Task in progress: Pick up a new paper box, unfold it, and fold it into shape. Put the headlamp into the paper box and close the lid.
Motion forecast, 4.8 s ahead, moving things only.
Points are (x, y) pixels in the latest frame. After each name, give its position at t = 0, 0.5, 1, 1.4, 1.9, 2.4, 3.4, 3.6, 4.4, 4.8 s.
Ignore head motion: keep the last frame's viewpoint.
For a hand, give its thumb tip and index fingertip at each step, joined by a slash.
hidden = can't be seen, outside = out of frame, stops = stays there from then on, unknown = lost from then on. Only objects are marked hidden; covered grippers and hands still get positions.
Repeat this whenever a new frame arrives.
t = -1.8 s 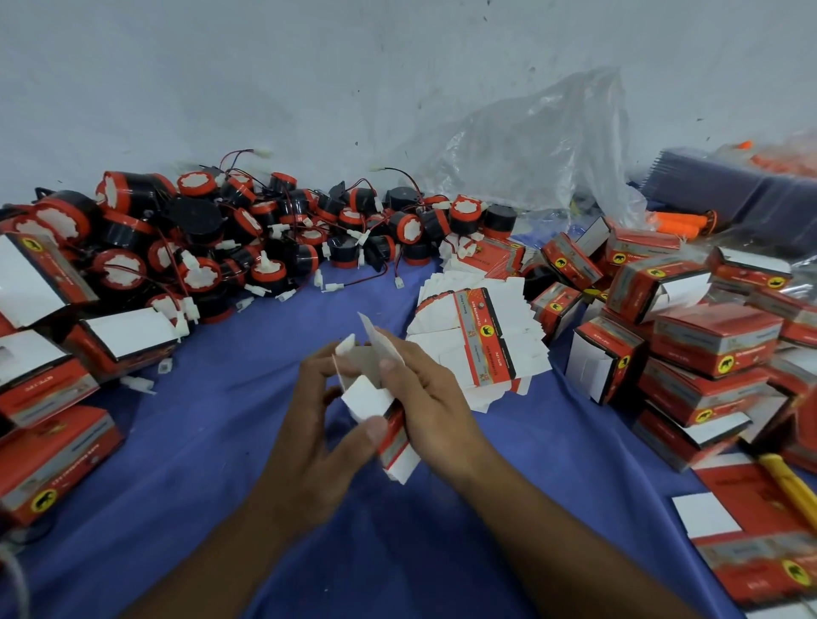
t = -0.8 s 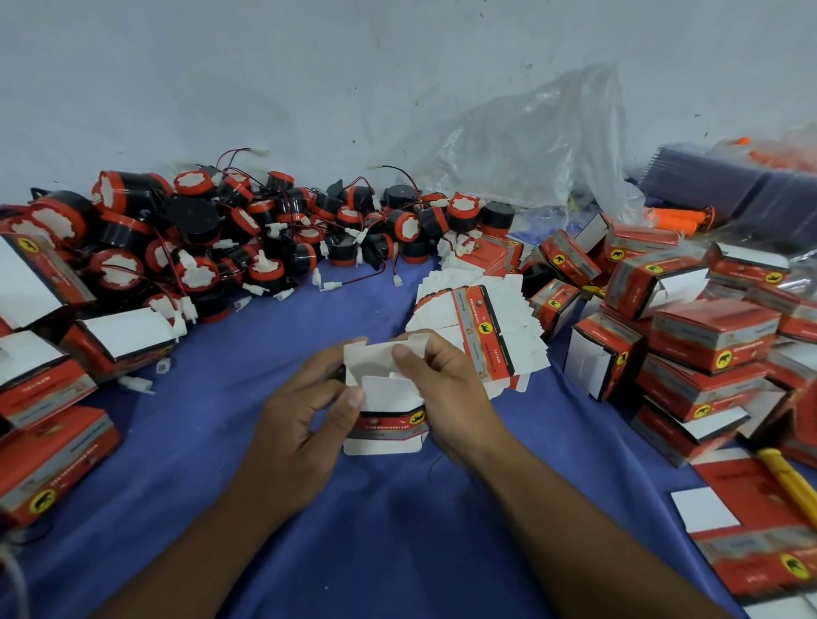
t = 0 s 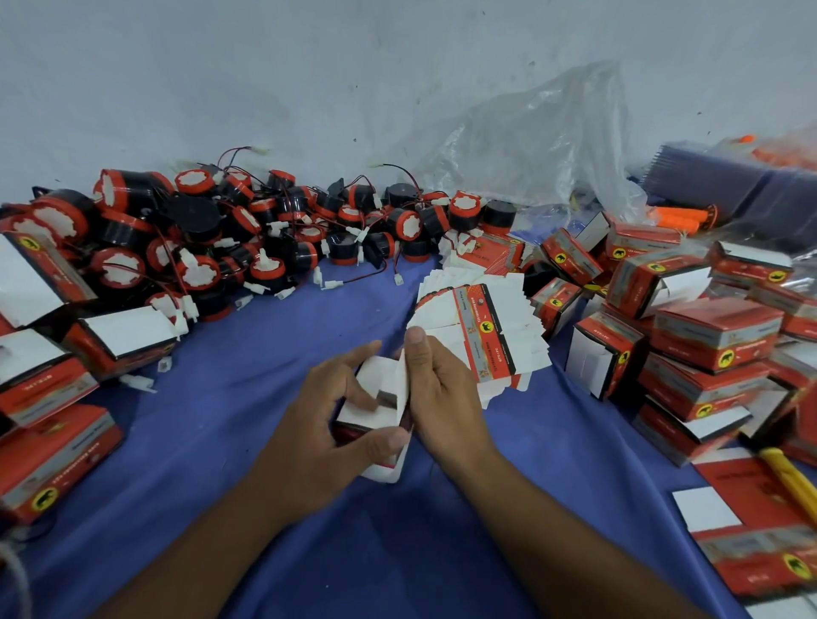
red and white paper box: (377, 415) (369, 413) (369, 410) (372, 412) (373, 416) (371, 421) (366, 386) (355, 389) (314, 363) (337, 399)
red and black headlamp: hidden hidden hidden hidden hidden hidden hidden hidden (334, 228) (353, 340)
left hand: (403, 434)/(372, 405) (393, 416)/(374, 375) (402, 427)/(366, 369) (404, 431)/(367, 379) (401, 431)/(366, 377) (395, 431)/(369, 380) (370, 417)/(341, 396) (357, 416)/(333, 406) (336, 387)/(298, 355) (355, 415)/(333, 368)
right hand: (412, 329)/(397, 375) (357, 384)/(355, 362) (378, 386)/(360, 333) (370, 364)/(348, 349) (363, 370)/(358, 348) (366, 390)/(351, 364) (362, 416)/(390, 381) (354, 351)/(391, 360) (318, 228)/(330, 223) (356, 365)/(336, 322)

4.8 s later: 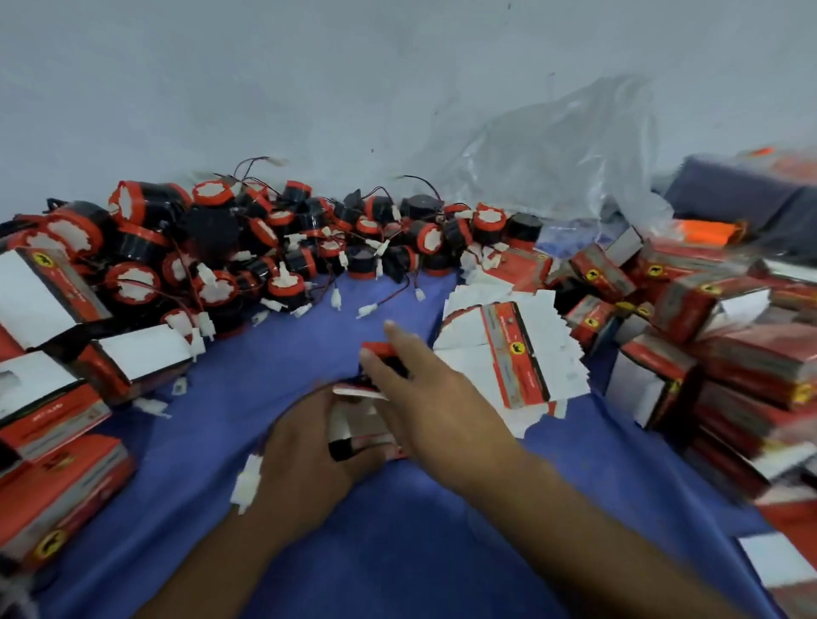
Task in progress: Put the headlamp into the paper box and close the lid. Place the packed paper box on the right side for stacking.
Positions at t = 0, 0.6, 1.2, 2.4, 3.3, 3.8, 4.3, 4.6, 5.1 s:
red and white paper box: (364, 428) (398, 439) (400, 428) (384, 442) (409, 428) (398, 429) (393, 433) (399, 435) (395, 441)
red and black headlamp: (382, 364) (438, 366) (410, 404) (396, 426) (419, 416) (402, 410) (398, 413) hidden hidden
left hand: (383, 446)/(360, 393) (394, 464)/(377, 408) (364, 427)/(373, 402) (367, 410)/(333, 366) (378, 424)/(393, 425) (384, 432)/(393, 393) (385, 419)/(386, 387) (405, 431)/(395, 399) (379, 431)/(395, 400)
right hand: (386, 392)/(365, 344) (410, 362)/(433, 350) (404, 415)/(409, 409) (385, 413)/(377, 400) (482, 379)/(469, 358) (416, 389)/(447, 359) (402, 405)/(403, 398) (405, 434)/(391, 389) (411, 422)/(389, 397)

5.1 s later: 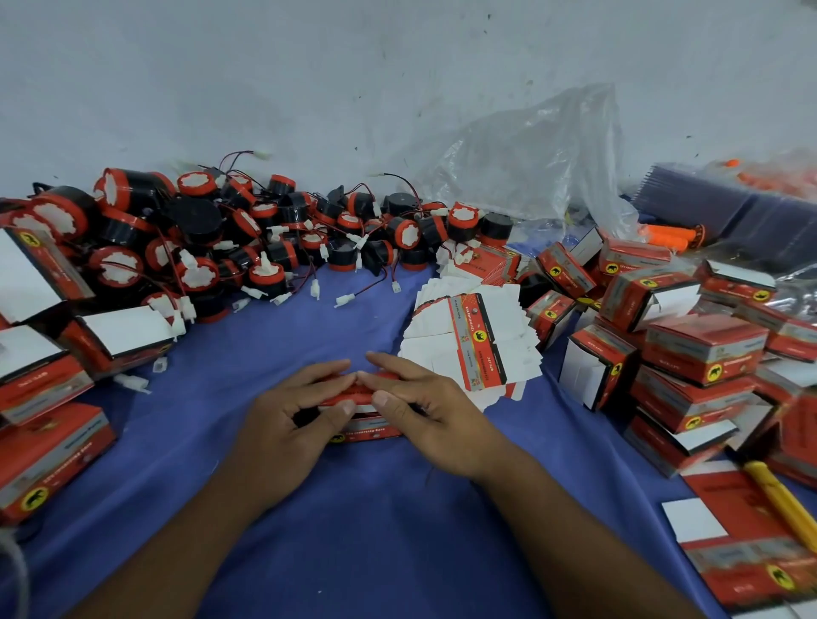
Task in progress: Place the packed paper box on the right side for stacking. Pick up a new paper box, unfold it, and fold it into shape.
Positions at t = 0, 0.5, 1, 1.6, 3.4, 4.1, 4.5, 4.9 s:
red and white paper box: (359, 411) (367, 403) (528, 247) (532, 274) stops
red and white paper box: (474, 341) (474, 341) (474, 341) (505, 332) (337, 396) (335, 383) (390, 400) (400, 407)
left hand: (345, 404)/(360, 376) (353, 441)/(363, 386) (329, 416)/(342, 399) (331, 415)/(345, 408) (274, 347)/(357, 364) (289, 383)/(314, 379) (349, 403)/(334, 346) (403, 462)/(393, 365)
right hand: (375, 396)/(356, 374) (366, 418)/(350, 382) (511, 289)/(508, 296) (528, 328)/(542, 312) (345, 431)/(352, 352) (365, 405)/(366, 330) (389, 376)/(388, 339) (404, 376)/(395, 348)

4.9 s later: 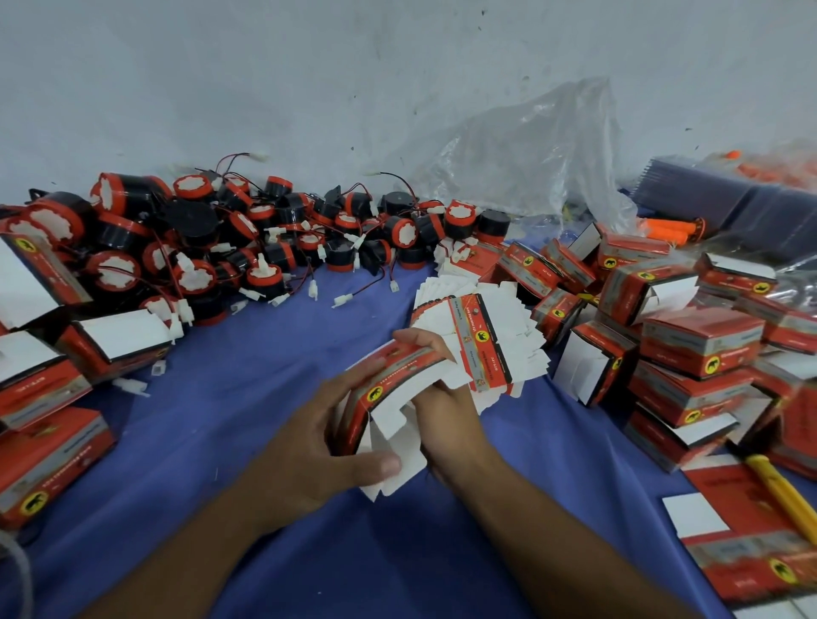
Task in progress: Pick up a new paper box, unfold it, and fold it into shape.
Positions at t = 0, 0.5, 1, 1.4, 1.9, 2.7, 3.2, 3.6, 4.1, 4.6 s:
red and white paper box: (393, 406) (356, 389) (347, 407) (339, 401) (339, 385) (354, 412) (355, 418) (353, 421) (349, 422) (354, 426)
left hand: (400, 461)/(389, 364) (331, 380)/(360, 378) (342, 399)/(361, 368) (325, 376)/(350, 365) (329, 378)/(308, 319) (373, 421)/(359, 377) (378, 436)/(352, 363) (379, 440)/(355, 368) (368, 440)/(348, 368) (370, 439)/(353, 372)
right hand: (400, 375)/(390, 347) (381, 360)/(373, 354) (358, 390)/(352, 331) (358, 374)/(351, 329) (357, 387)/(350, 333) (366, 360)/(345, 347) (358, 385)/(351, 344) (363, 379)/(359, 348) (369, 381)/(347, 346) (351, 391)/(333, 390)

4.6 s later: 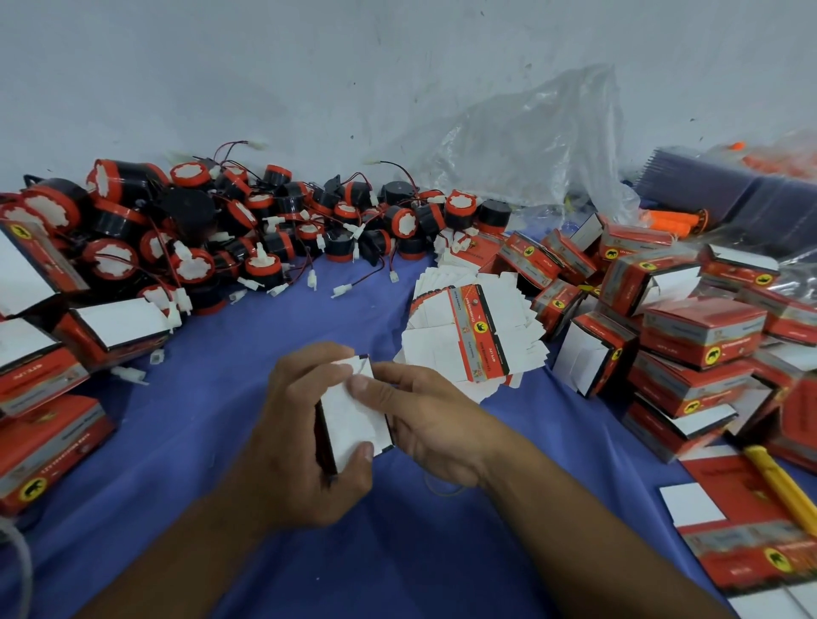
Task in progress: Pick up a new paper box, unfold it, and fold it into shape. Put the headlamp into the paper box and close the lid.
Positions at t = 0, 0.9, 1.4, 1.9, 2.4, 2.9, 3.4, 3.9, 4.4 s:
red and white paper box: (352, 415) (357, 382) (267, 340) (286, 344) (346, 400) (353, 402) (363, 407) (359, 407) (356, 411)
red and black headlamp: (263, 269) (263, 269) (263, 269) (284, 245) (348, 380) (353, 406) (350, 401) (352, 402) (354, 415)
left hand: (368, 428)/(351, 360) (352, 398)/(340, 383) (273, 363)/(234, 341) (285, 369)/(252, 337) (350, 431)/(343, 370) (366, 433)/(371, 381) (358, 431)/(355, 391) (359, 433)/(362, 387) (370, 436)/(371, 400)
right hand: (349, 380)/(331, 378) (357, 375)/(387, 368) (278, 271)/(286, 253) (273, 267)/(290, 250) (323, 410)/(335, 367) (347, 386)/(349, 398) (442, 319)/(460, 289) (397, 363)/(387, 351) (355, 403)/(339, 383)

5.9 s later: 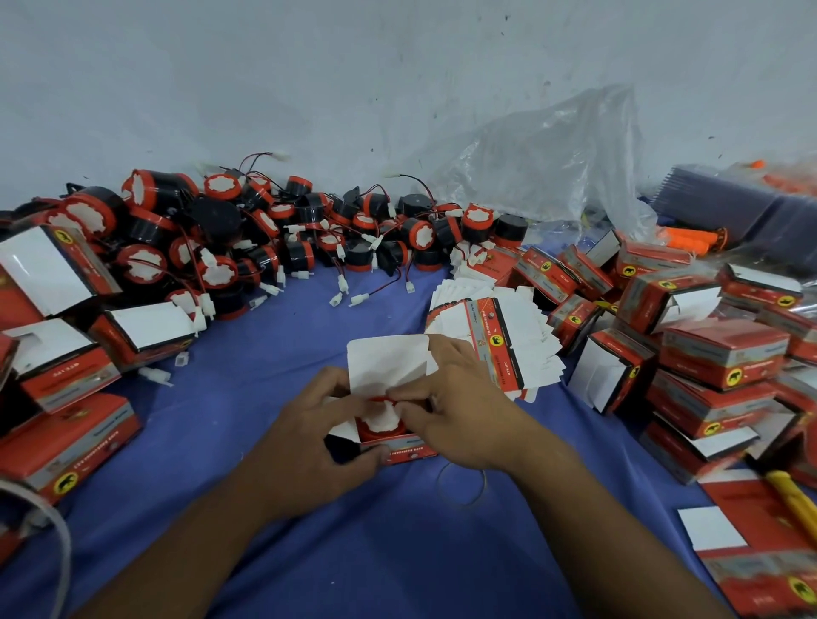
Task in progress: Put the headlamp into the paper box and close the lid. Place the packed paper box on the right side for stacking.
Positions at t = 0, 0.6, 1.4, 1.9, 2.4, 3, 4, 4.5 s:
red and white paper box: (387, 425) (392, 425) (389, 411) (385, 417) (379, 425) (385, 413) (542, 276) (542, 276)
red and black headlamp: (380, 419) (384, 416) (385, 402) hidden hidden hidden hidden hidden
red and white paper box: (492, 343) (492, 343) (492, 343) (492, 343) (492, 343) (492, 343) (487, 352) (508, 347)
left hand: (385, 450)/(388, 404) (377, 431)/(381, 398) (384, 418)/(371, 402) (380, 428)/(376, 396) (364, 410)/(375, 393) (363, 434)/(373, 396) (334, 408)/(347, 404) (342, 402)/(351, 396)
right hand: (401, 397)/(376, 397) (401, 389)/(415, 428) (404, 393)/(400, 353) (390, 409)/(380, 381) (390, 403)/(375, 377) (385, 425)/(371, 375) (496, 367)/(541, 337) (542, 335)/(546, 359)

